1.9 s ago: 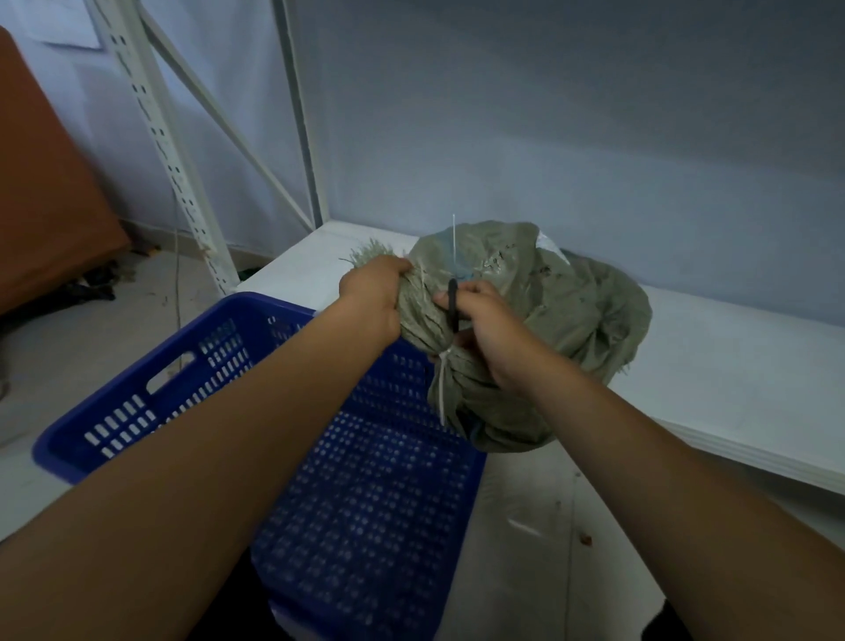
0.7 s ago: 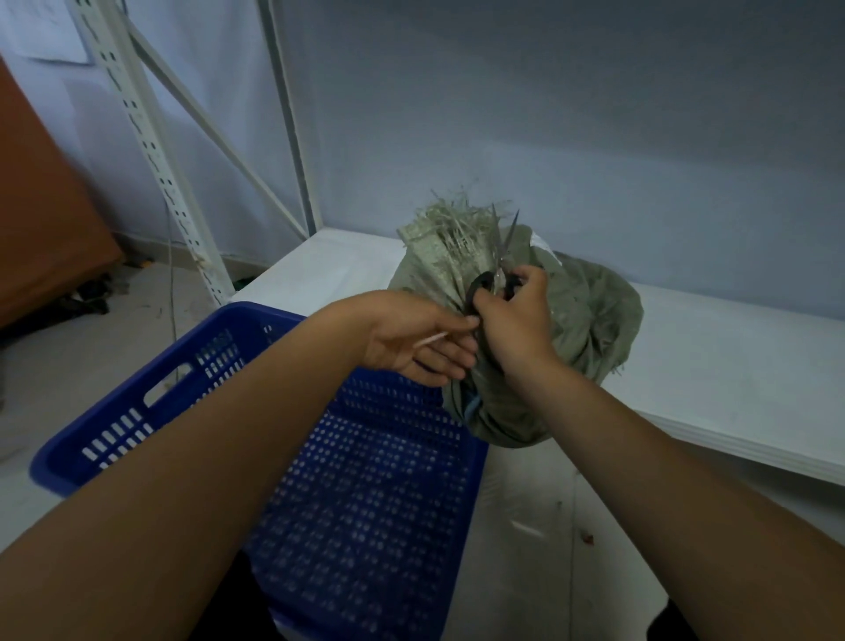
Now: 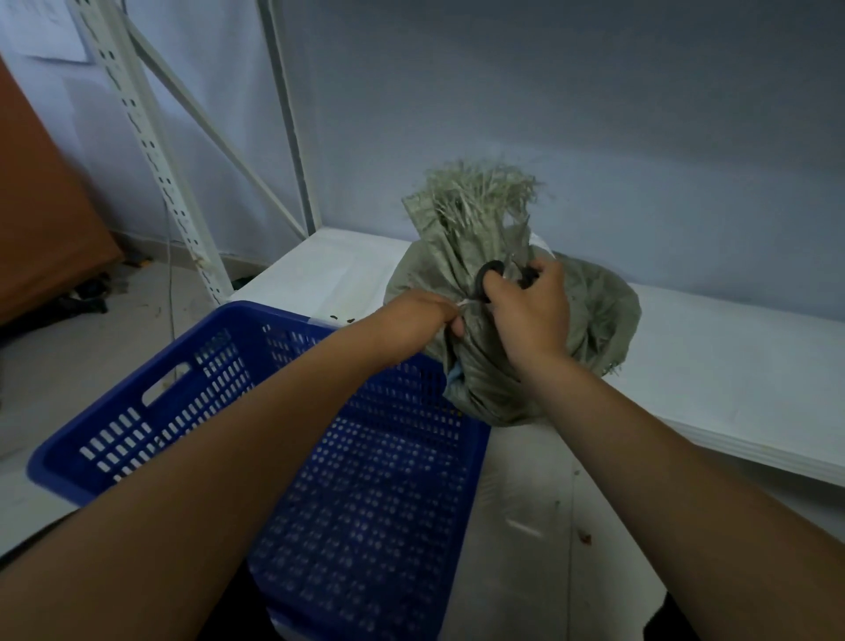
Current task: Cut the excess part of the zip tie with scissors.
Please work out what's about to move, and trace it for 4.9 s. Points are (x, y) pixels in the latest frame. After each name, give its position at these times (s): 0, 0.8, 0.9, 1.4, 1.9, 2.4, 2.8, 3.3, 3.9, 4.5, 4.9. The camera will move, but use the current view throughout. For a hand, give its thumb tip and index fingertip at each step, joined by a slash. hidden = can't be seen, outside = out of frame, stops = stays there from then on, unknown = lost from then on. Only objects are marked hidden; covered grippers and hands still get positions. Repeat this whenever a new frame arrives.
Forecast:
green woven sack: (522, 324) (520, 309) (523, 308) (522, 304) (524, 303) (520, 303) (516, 301) (515, 308) (510, 314) stops
black-handled scissors: (503, 268) (469, 251) (456, 265) (437, 294) (443, 289) (442, 295) (447, 295) (456, 296) (479, 302) (492, 295) (494, 296)
white zip tie tail: (461, 304) (409, 270) (411, 267) (407, 261) (409, 259) (415, 256) (418, 254) hidden hidden (405, 338) (412, 309)
left hand: (454, 314)/(466, 328) (394, 276)/(406, 287) (394, 273)/(409, 282) (392, 263)/(401, 278) (394, 264)/(403, 273) (402, 260)/(408, 271) (406, 264)/(411, 270) (426, 273)/(430, 291) (439, 286)/(428, 301) (453, 268)/(443, 305) (442, 271)/(437, 294)
right hand: (492, 268)/(523, 258) (443, 261)/(453, 253) (439, 277)/(440, 280) (426, 286)/(420, 326) (444, 279)/(425, 317) (442, 282)/(426, 321) (439, 302)/(436, 316) (448, 301)/(449, 321) (478, 328)/(470, 315) (500, 329)/(486, 299) (500, 327)/(488, 299)

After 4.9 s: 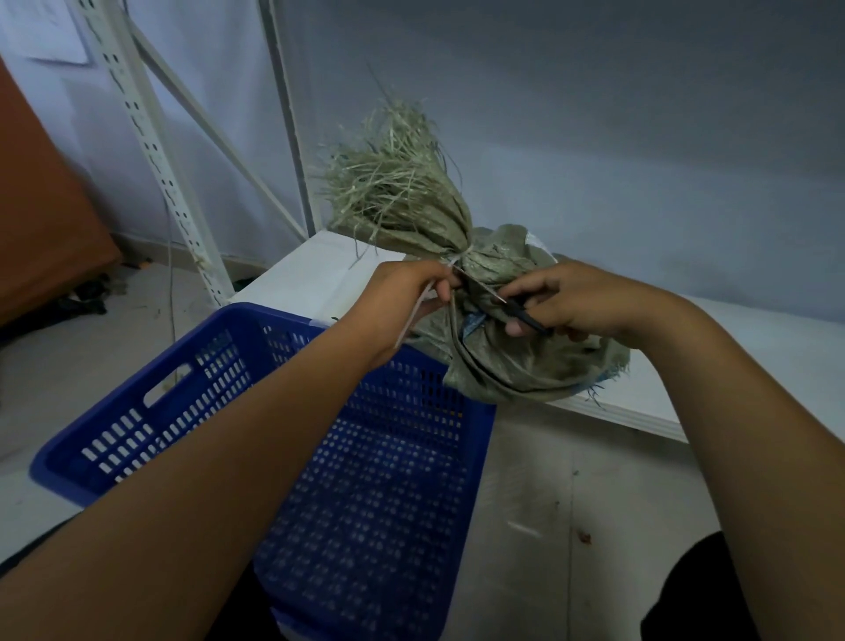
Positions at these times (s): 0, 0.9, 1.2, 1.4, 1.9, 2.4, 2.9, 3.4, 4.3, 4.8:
black-handled scissors: (496, 297) (510, 306) (501, 309) (500, 308) (496, 283) (481, 276) (475, 282) (465, 284) (474, 284) (462, 289)
white zip tie tail: (416, 311) (453, 343) (464, 348) (470, 351) (476, 276) (462, 254) (455, 258) (447, 260) hidden hidden
left hand: (445, 273)/(441, 295) (469, 294)/(459, 328) (481, 302)/(466, 335) (487, 300)/(468, 336) (474, 282)/(470, 308) (451, 261)/(452, 288) (449, 264)/(458, 292) (444, 265)/(448, 295) (458, 284)/(461, 306) (448, 285)/(448, 303)
right hand: (502, 328)/(491, 301) (524, 332)/(504, 313) (507, 325)/(510, 322) (494, 324)/(510, 324) (484, 272)/(482, 295) (467, 260)/(476, 283) (459, 274)/(484, 287) (453, 291)/(487, 290) (468, 266)/(470, 302) (454, 274)/(449, 296)

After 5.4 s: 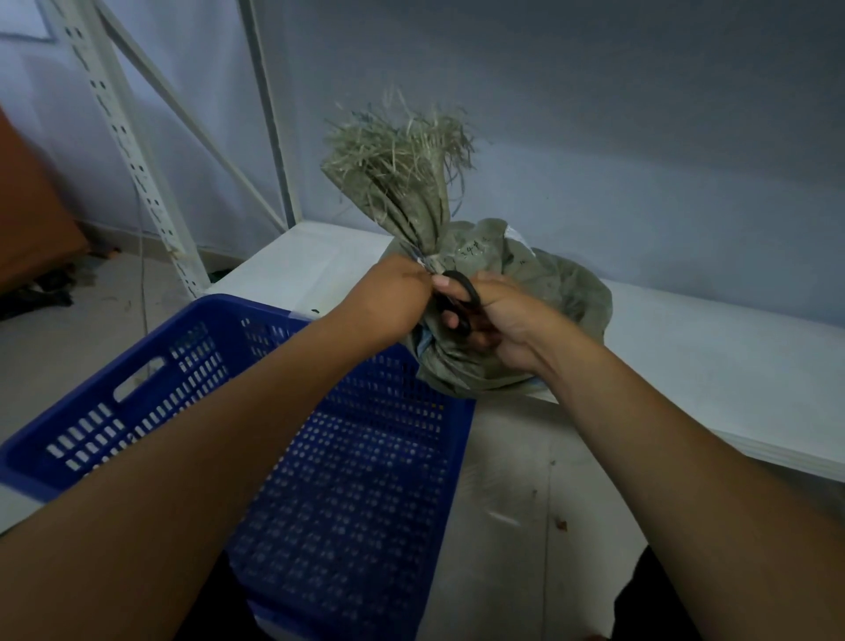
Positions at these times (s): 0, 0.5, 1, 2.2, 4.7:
green woven sack: (499, 301) (491, 314) stops
black-handled scissors: (438, 284) (474, 256) (462, 279) (454, 316) (716, 378)
white zip tie tail: hidden (466, 314) (431, 280) (447, 285) (681, 358)
left hand: (421, 279)/(418, 300) (459, 330)/(454, 351) (425, 296)/(432, 315) (442, 311)/(453, 315) (675, 384)/(685, 375)
right hand: (429, 278)/(441, 298) (458, 252)/(468, 269) (437, 277)/(460, 287) (450, 322)/(457, 323) (717, 381)/(727, 384)

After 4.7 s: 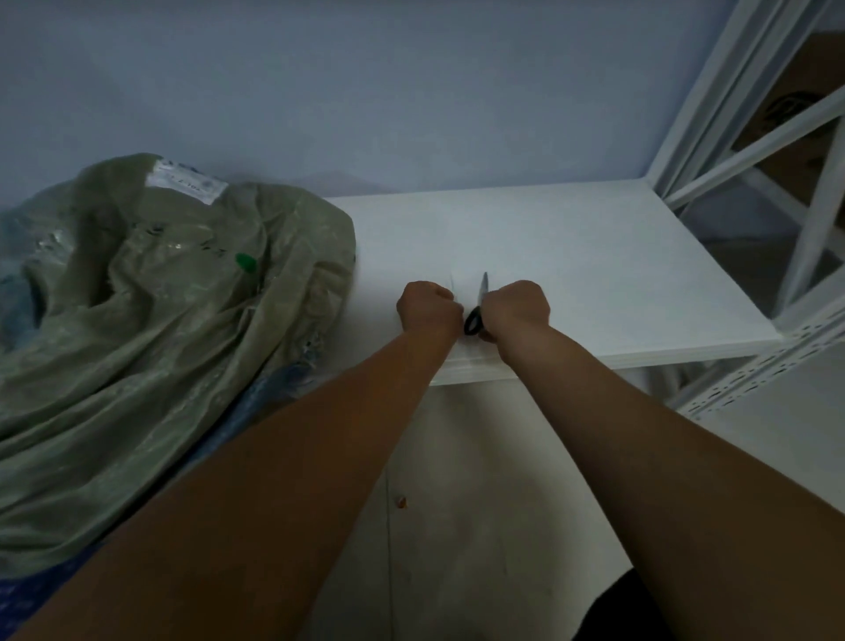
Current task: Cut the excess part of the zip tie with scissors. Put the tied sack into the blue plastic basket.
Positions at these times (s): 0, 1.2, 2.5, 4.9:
green woven sack: (152, 337) (152, 337) (152, 337) (2, 302)
black-handled scissors: (479, 307) hidden (450, 334) (450, 334)
left hand: (455, 318)/(461, 304) (405, 302)/(415, 289) outside outside
right hand: (494, 301)/(498, 306) (441, 283)/(445, 290) outside outside

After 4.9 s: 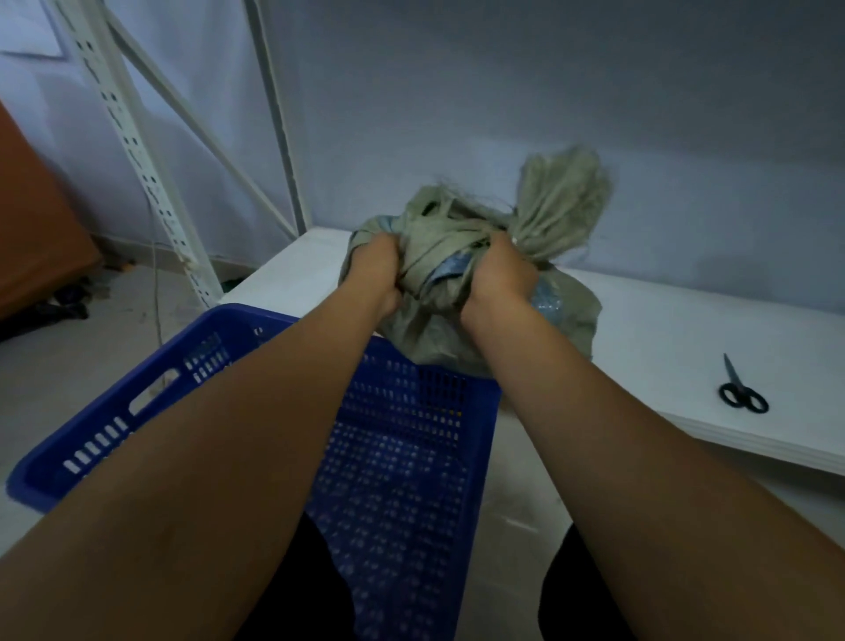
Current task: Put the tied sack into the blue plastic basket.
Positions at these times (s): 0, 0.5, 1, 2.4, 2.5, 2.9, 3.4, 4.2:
green woven sack: (469, 284) (458, 265) (426, 260) (327, 460) (322, 470) (327, 474) (330, 499) (331, 500)
left hand: (403, 235)/(424, 237) (428, 191)/(434, 186) (411, 156)/(417, 143) unknown
right hand: (481, 232)/(472, 245) (514, 224)/(491, 217) (512, 168)/(474, 157) unknown

